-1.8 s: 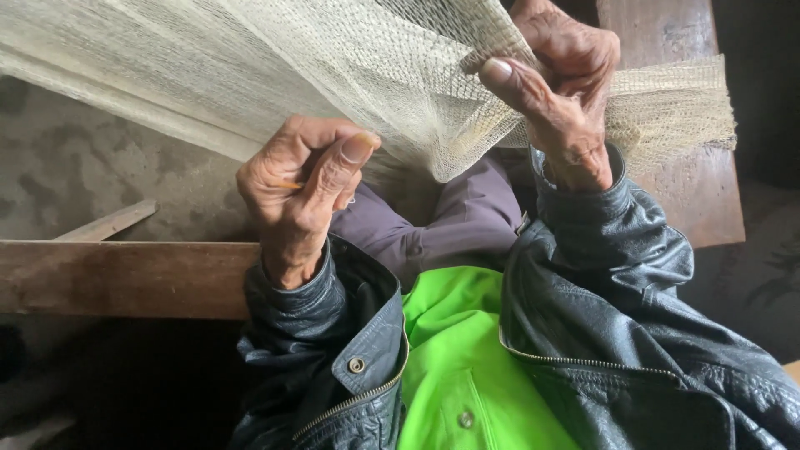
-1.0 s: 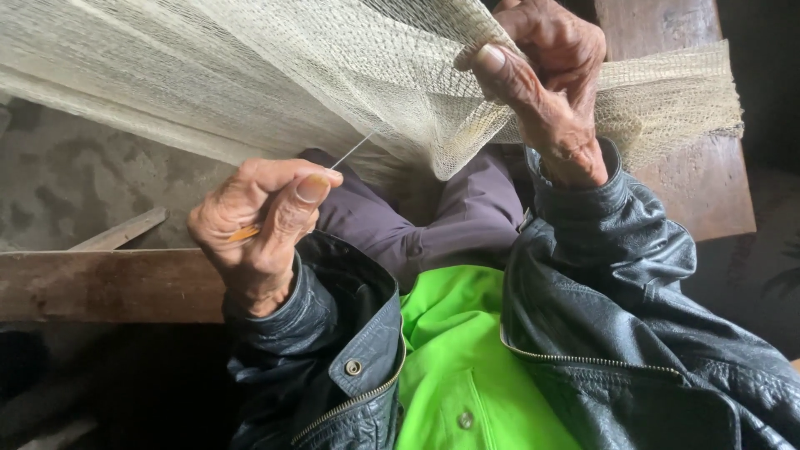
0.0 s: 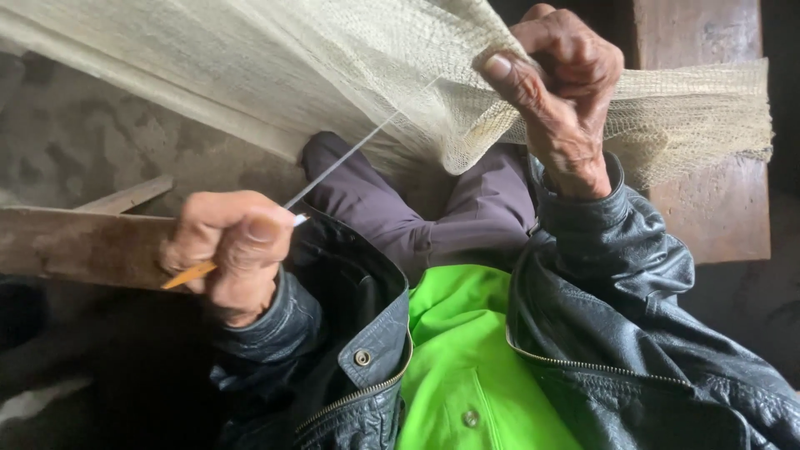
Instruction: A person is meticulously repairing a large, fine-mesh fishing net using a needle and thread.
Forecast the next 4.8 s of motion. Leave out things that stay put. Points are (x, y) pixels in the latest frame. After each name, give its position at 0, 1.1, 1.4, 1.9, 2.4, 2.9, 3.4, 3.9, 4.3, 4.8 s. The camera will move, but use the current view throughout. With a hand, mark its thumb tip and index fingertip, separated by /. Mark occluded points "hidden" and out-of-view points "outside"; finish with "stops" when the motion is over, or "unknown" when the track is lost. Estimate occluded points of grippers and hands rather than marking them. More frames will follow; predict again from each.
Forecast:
cream fine-mesh fishing net: (400, 69) (363, 59) (354, 74) (346, 79) (354, 81) (341, 88) (330, 91) (324, 90) (337, 91) (341, 85)
netting needle wound with white thread: (231, 251) (312, 205) (331, 193) (293, 228) (269, 239) (259, 238) (266, 236) (274, 237) (274, 234) (282, 233)
left hand: (265, 223)/(219, 239) (400, 108)/(405, 96) (350, 149)/(353, 139) (306, 194)/(305, 198) (268, 207)/(268, 213) (263, 206)/(263, 212) (273, 205)/(276, 208) (301, 206)/(297, 208) (309, 194)/(310, 188) (311, 195)/(314, 190)
right hand: (482, 60)/(501, 69) (459, 99)/(456, 115) (450, 115)/(446, 118) (452, 61)/(454, 65) (536, 8)/outside (467, 54)/(467, 40) (408, 88)/(438, 72) (403, 112)/(408, 88) (388, 184)/(405, 130) (381, 160)/(400, 128)

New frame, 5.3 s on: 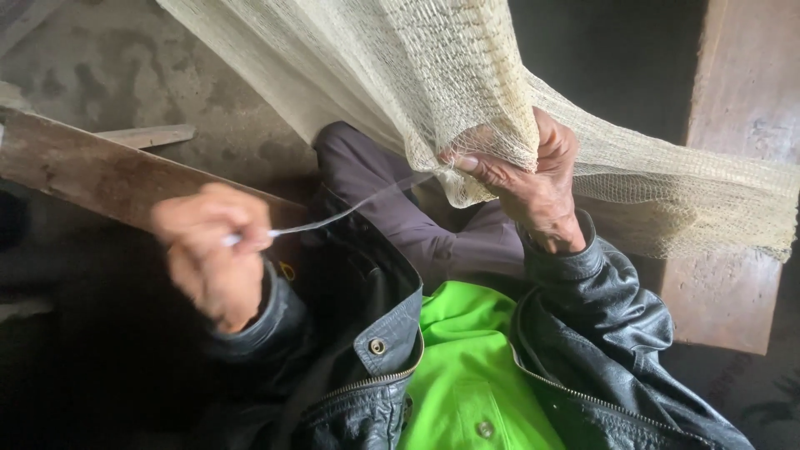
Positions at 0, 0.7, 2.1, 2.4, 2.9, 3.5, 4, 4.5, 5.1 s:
netting needle wound with white thread: (238, 239) (292, 213) (415, 163) (410, 158) (413, 160) (416, 157) (417, 169) (415, 157) (417, 154)
left hand: (203, 219)/(234, 216) (290, 216)/(300, 191) (386, 147)/(408, 152) (385, 145)/(402, 146) (392, 149)/(407, 145) (394, 147)/(408, 142) (395, 159)/(408, 154) (396, 147)/(409, 143) (394, 142)/(410, 140)
right hand: (452, 165)/(475, 142) (449, 165)/(446, 157) (452, 178)/(464, 172) (450, 182)/(458, 175) stops

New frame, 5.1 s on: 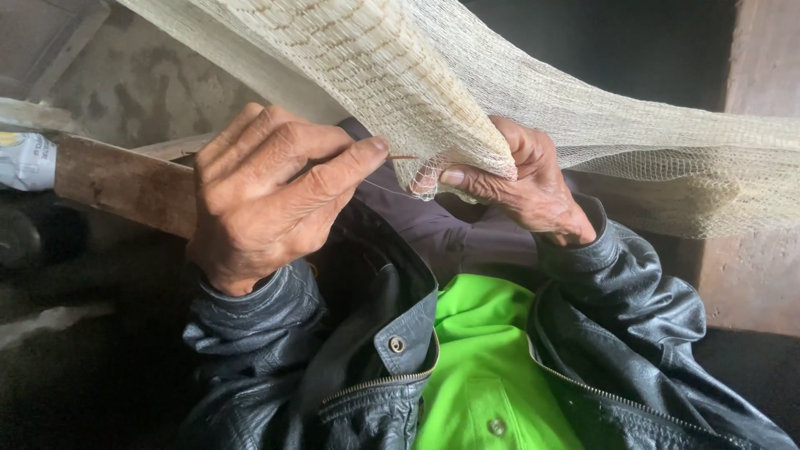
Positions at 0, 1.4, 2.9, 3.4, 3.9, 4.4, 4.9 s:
cream fine-mesh fishing net: (419, 85) (431, 62) (469, 45) (475, 46) (499, 56) (489, 59) (465, 51)
netting needle wound with white thread: (395, 156) (399, 167) (365, 136) (297, 124) (301, 122) (321, 130) (283, 113)
left hand: (372, 146)/(385, 143) (381, 158)/(386, 151) (409, 124)/(434, 128) (419, 90)/(413, 120) (423, 89)/(407, 119) (448, 117)/(440, 138) (492, 153)/(496, 140)
right hand: (443, 181)/(444, 174) (483, 142)/(493, 107) (531, 114)/(555, 61) (531, 120)/(556, 61) (539, 122)/(578, 55) (526, 127)/(553, 73) (522, 157)/(533, 81)

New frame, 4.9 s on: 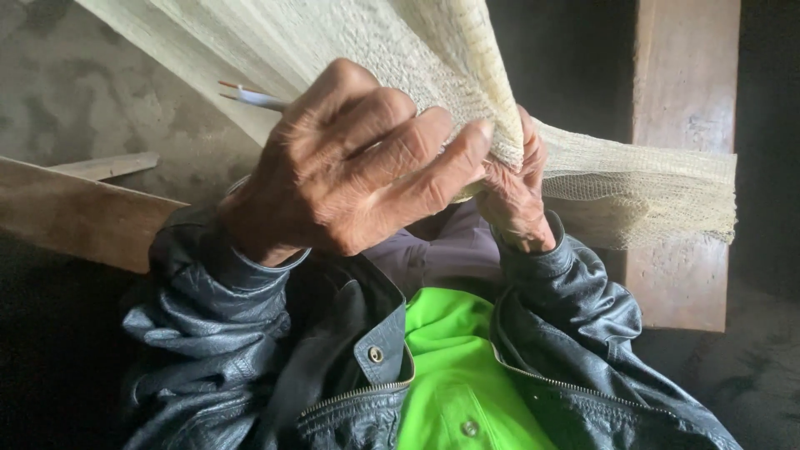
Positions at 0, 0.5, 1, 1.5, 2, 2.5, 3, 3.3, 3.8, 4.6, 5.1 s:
cream fine-mesh fishing net: (431, 69) (424, 60) (420, 68) (412, 72) (420, 65) (428, 68) (425, 68) (415, 69) (418, 70) (413, 72) (408, 70)
netting needle wound with white thread: (275, 104) (411, 140) (497, 169) (518, 252) (519, 289) (520, 322) hidden hidden hidden (434, 246) (442, 249)
left hand: (473, 148)/(476, 136) (513, 170)/(508, 179) (562, 209)/(530, 210) (586, 351)/(585, 356) (425, 284)/(441, 286) (512, 331)/(523, 328) (521, 315)/(529, 313) (515, 324)/(526, 322) (469, 300)/(476, 283) (486, 226)/(484, 218) (492, 231)/(493, 223)
right hand: (484, 165)/(491, 98) (483, 156)/(491, 105) (470, 144)/(476, 111) (466, 138)/(471, 121) (459, 128)/(477, 104) (461, 133)/(478, 102) (452, 155)/(474, 115) (439, 169)/(467, 124) (447, 164)/(476, 130) (442, 175)/(471, 153) (439, 166)/(484, 147)

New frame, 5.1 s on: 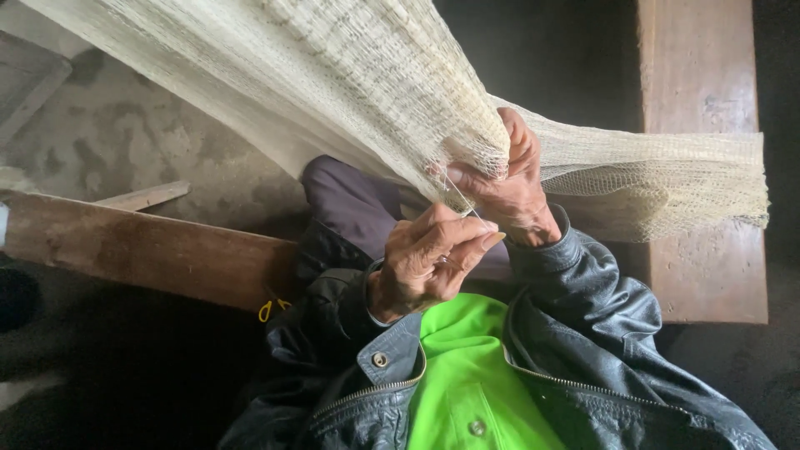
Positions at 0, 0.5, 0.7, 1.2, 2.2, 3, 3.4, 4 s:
cream fine-mesh fishing net: (400, 87) (393, 90) stops
netting needle wound with white thread: (441, 259) (452, 265) (426, 267) (403, 248) (349, 203) (405, 179) (405, 178) (417, 177)
left hand: (489, 237)/(488, 230) (502, 240)/(505, 232) (485, 257)/(481, 232) (406, 242)/(416, 221) (400, 190)/(406, 172) (406, 185)/(406, 169) (404, 181)/(401, 165) (416, 182)/(406, 178)
right hand: (438, 177)/(482, 155) (442, 188)/(487, 164) (439, 189)/(483, 166) (430, 193)/(471, 169) (416, 187)/(458, 164) (422, 182)/(466, 165) stops

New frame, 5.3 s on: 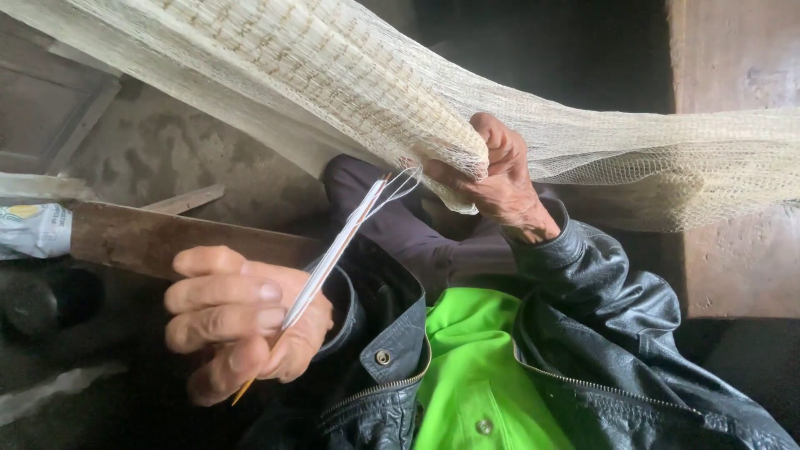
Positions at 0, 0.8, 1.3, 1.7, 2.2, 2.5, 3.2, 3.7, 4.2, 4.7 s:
cream fine-mesh fishing net: (388, 90) (390, 90) (392, 91) (388, 92) (387, 95) (387, 93) (386, 93) (389, 100) (395, 104) (401, 106)
netting needle wound with white thread: (319, 278) (302, 241) (322, 241) (294, 249) (366, 220) (329, 238) (329, 286) (349, 227) (354, 229) (359, 232)
left hand: (268, 355)/(270, 345) (231, 263)/(219, 270) (236, 306)/(203, 322) (186, 298)/(176, 288) (291, 223)/(311, 212) (249, 270)/(274, 255) (234, 318)/(275, 296) (392, 210)/(380, 198) (402, 179)/(398, 174) (398, 173)/(395, 164)
right hand: (429, 172)/(478, 164) (435, 174)/(476, 159) (442, 175)/(474, 161) (433, 170)/(476, 162) (433, 170)/(473, 160) (437, 172)/(482, 162) (443, 173)/(481, 166) (442, 178)/(479, 161) (460, 198)/(480, 173) (444, 196)/(492, 165)

